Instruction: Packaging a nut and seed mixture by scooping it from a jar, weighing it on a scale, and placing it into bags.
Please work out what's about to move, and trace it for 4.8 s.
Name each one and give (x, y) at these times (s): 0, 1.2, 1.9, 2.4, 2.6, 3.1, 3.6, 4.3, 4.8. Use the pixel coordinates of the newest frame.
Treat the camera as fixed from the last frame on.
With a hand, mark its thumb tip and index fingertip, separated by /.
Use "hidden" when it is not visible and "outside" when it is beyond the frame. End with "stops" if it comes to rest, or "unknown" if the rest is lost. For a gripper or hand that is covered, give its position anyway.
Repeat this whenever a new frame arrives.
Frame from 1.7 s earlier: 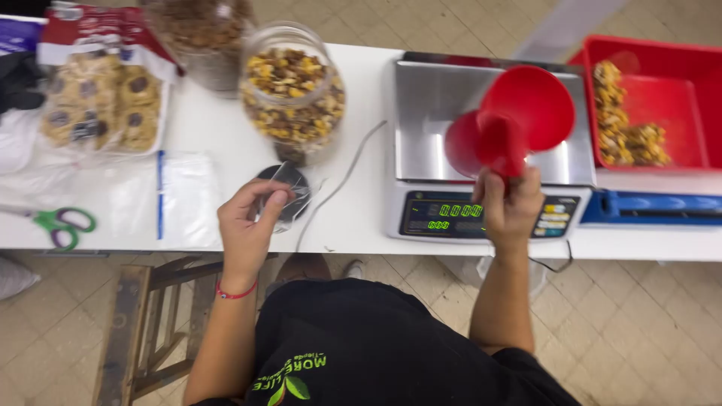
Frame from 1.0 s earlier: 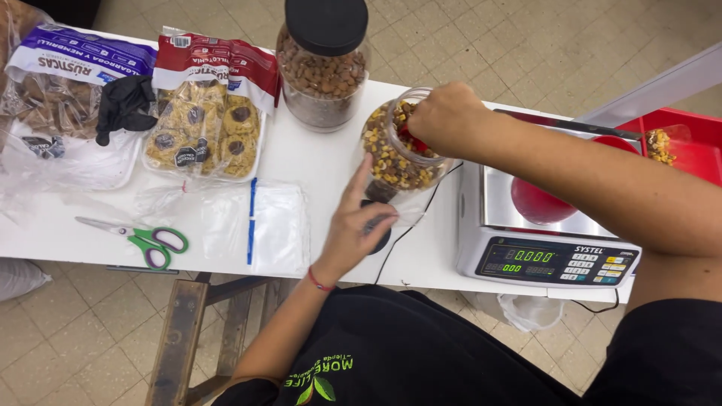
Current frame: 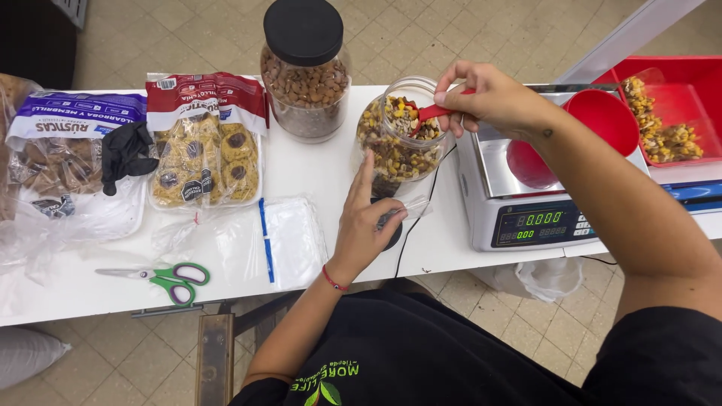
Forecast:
red plastic scoop: (422, 115) (471, 88) (458, 129) (456, 130) (452, 139) (450, 136) (502, 130) (422, 99) (399, 109)
small clear plastic bag: (408, 208) (380, 154) (411, 154) (407, 161) (413, 160) (424, 166) (410, 178) (365, 189) (372, 177)
left hand: (405, 209)/(401, 211) (371, 147)/(370, 147) (420, 156)/(412, 146) (421, 171)/(413, 124) (424, 177)/(412, 122) (459, 173)/(422, 119) (427, 205)/(420, 171) (395, 208)/(373, 169) (402, 195)/(384, 167)
right hand: (434, 98)/(438, 95) (535, 61)/(513, 69) (518, 90)/(496, 100) (513, 94)/(493, 103) (503, 104)/(484, 111) (456, 125)/(428, 112) (508, 130)/(472, 125) (424, 103)/(428, 102) (405, 117)/(400, 120)

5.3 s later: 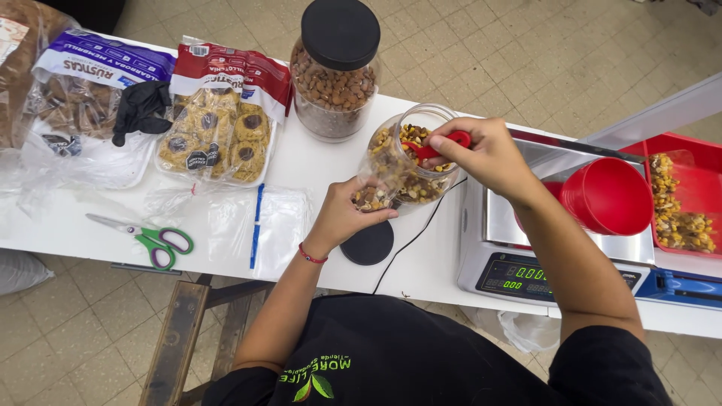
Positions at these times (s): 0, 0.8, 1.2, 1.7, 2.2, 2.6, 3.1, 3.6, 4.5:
red plastic scoop: (438, 147) (475, 137) (497, 139) (444, 146) (502, 110) (441, 142) (431, 136) (422, 140) (473, 121)
small clear plastic bag: (370, 194) (358, 170) (362, 168) (371, 172) (358, 182) (346, 182) (358, 189) (363, 184) (364, 168)
left hand: (397, 216)/(384, 189) (381, 180)/(370, 149) (375, 176)/(369, 140) (382, 186)/(378, 148) (389, 196)/(371, 170) (374, 199)/(356, 168) (386, 202)/(369, 169) (394, 194)/(369, 166) (389, 174)/(367, 144)
right hand: (433, 143)/(428, 141) (521, 131)/(511, 131) (555, 138)/(530, 135) (451, 141)/(457, 122) (512, 83)/(515, 86) (446, 130)/(446, 130) (427, 133)/(428, 129) (415, 146)/(401, 142) (517, 102)/(507, 108)

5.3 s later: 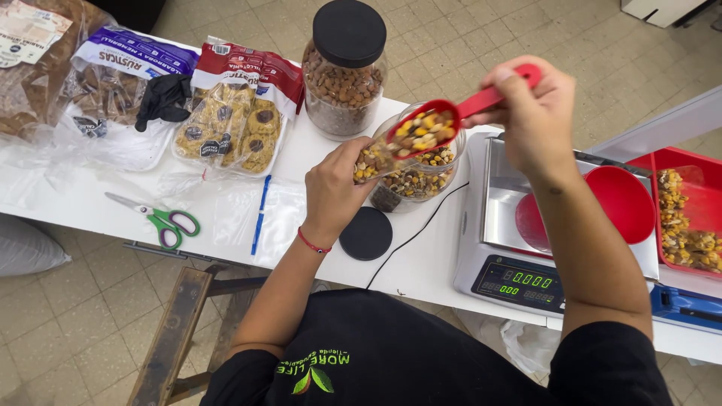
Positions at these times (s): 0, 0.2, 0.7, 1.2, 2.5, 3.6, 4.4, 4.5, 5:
red plastic scoop: (453, 114) (419, 131) (461, 127) (503, 116) outside (698, 345) (535, 259) (518, 246) (439, 176)
small clear plastic bag: (370, 162) (372, 166) (379, 174) (388, 171) (597, 234) (612, 226) stops
open clear jar of nut and seed mix: (420, 160) (420, 160) (420, 160) (420, 160) (420, 160) (420, 160) (424, 190) (416, 181) (406, 175)
left hand: (380, 175)/(369, 143) (392, 182)/(371, 146) (402, 194)/(380, 156) (399, 180)/(400, 155) (596, 265)/(620, 228) (531, 233)/(525, 180) (457, 234)/(422, 170) (456, 232)/(431, 178) (442, 228)/(441, 215)
right hand: (497, 73)/(486, 83) (439, 94)/(436, 108) (501, 84)/(492, 98) (542, 98)/(535, 105) (666, 243)/(675, 244) outside (601, 255)/(587, 248) (564, 257)/(570, 252) (453, 214)/(444, 204)

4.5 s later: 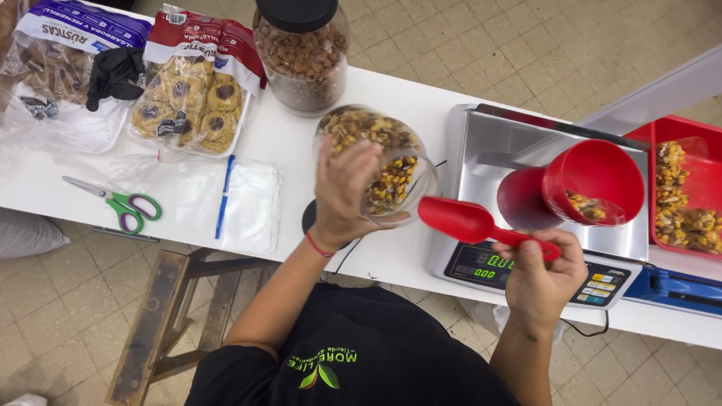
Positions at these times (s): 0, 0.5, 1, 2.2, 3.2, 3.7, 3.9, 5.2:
red plastic scoop: (485, 229) (394, 154) (353, 173) (392, 144) (410, 184) (433, 183) (442, 179) (681, 331)
open clear jar of nut and seed mix: (372, 160) (364, 152) (355, 144) (352, 140) (355, 136) (374, 135) (379, 136) (391, 130)
left hand: (414, 215)/(379, 157) (397, 211)/(394, 196) (382, 204)/(362, 177) (365, 184)/(377, 171) (378, 178)/(385, 158) (419, 179)/(381, 121) (423, 181)/(386, 122) (605, 223)/(623, 213)
right hand: (531, 241)/(540, 235) (408, 195)/(399, 185) (380, 217)/(369, 203) (405, 188)/(394, 172) (440, 198)/(435, 187) (458, 203)/(463, 194) (466, 201)/(474, 191) outside

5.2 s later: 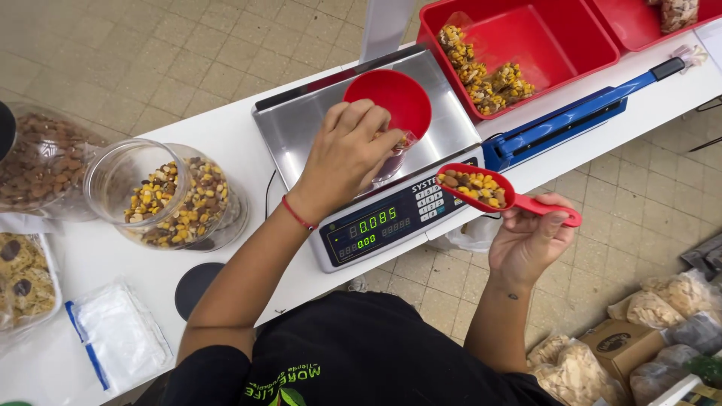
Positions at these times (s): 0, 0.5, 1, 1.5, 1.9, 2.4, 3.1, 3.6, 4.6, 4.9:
red plastic scoop: (505, 197) (508, 173) (496, 110) (456, 97) (425, 97) (489, 105) (377, 222) (301, 229) (185, 217) (135, 223)
small clear plastic bag: (395, 147) (391, 123) (387, 127) (391, 128) (397, 127) (395, 129) stops
open clear jar of nut and seed mix: (171, 196) (171, 196) (171, 196) (171, 196) (171, 196) (171, 196) (169, 197) (168, 206) (155, 235) (143, 241)
left hand: (392, 152)/(395, 137) (397, 111)/(389, 114) (370, 116)/(374, 124) (382, 123)/(387, 130) (377, 127)/(384, 132) (387, 140)/(385, 148) (158, 237)/(79, 135) (188, 235)/(75, 189) (190, 287)/(171, 282) (168, 289)/(161, 278)
right hand: (569, 215)/(545, 201) (562, 187)/(540, 177) (553, 111)/(534, 103) (501, 76)/(492, 74) (417, 79)/(435, 81) (543, 89)/(526, 80) (410, 185)/(389, 197) (332, 196)/(314, 207) (221, 263)/(207, 250) (165, 252)/(152, 250)

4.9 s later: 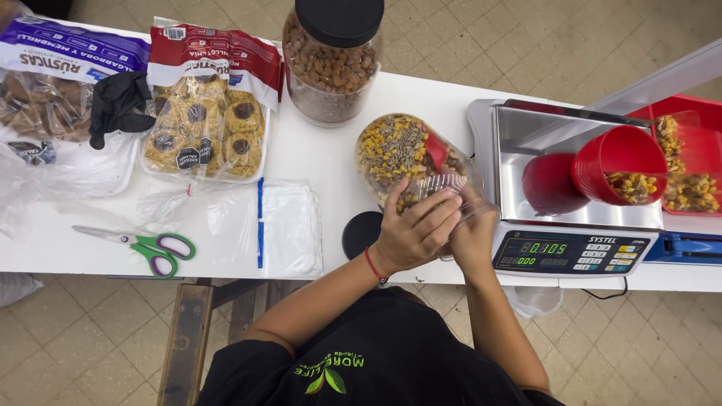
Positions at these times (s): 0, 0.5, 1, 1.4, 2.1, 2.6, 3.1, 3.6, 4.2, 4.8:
red plastic scoop: (435, 156) (446, 183) (418, 137) (420, 157) (432, 134) (444, 166) (567, 194) (717, 268) outside outside
small clear plastic bag: (633, 185) (633, 185) (633, 185) (633, 185) (633, 185) (633, 185) (633, 185) (633, 185) (630, 189) (611, 188)
open clear jar of nut and seed mix: (415, 171) (419, 168) (417, 164) (420, 162) (434, 164) (458, 172) (458, 158) (442, 141) stops
left hand: (450, 224)/(460, 214) (471, 225)/(465, 192) (462, 212)/(461, 181) (475, 216)/(474, 182) (488, 225)/(477, 178) (506, 229)/(497, 181) (495, 199)/(474, 139) (499, 165)/(458, 106) (629, 193)/(702, 164) (603, 192)/(667, 177)
right hand: (445, 191)/(433, 184) (490, 225)/(467, 213) (441, 182)/(430, 164) (467, 196)/(456, 189) (449, 189)/(443, 180) (460, 203)/(459, 201) (582, 218)/(601, 225) outside outside outside

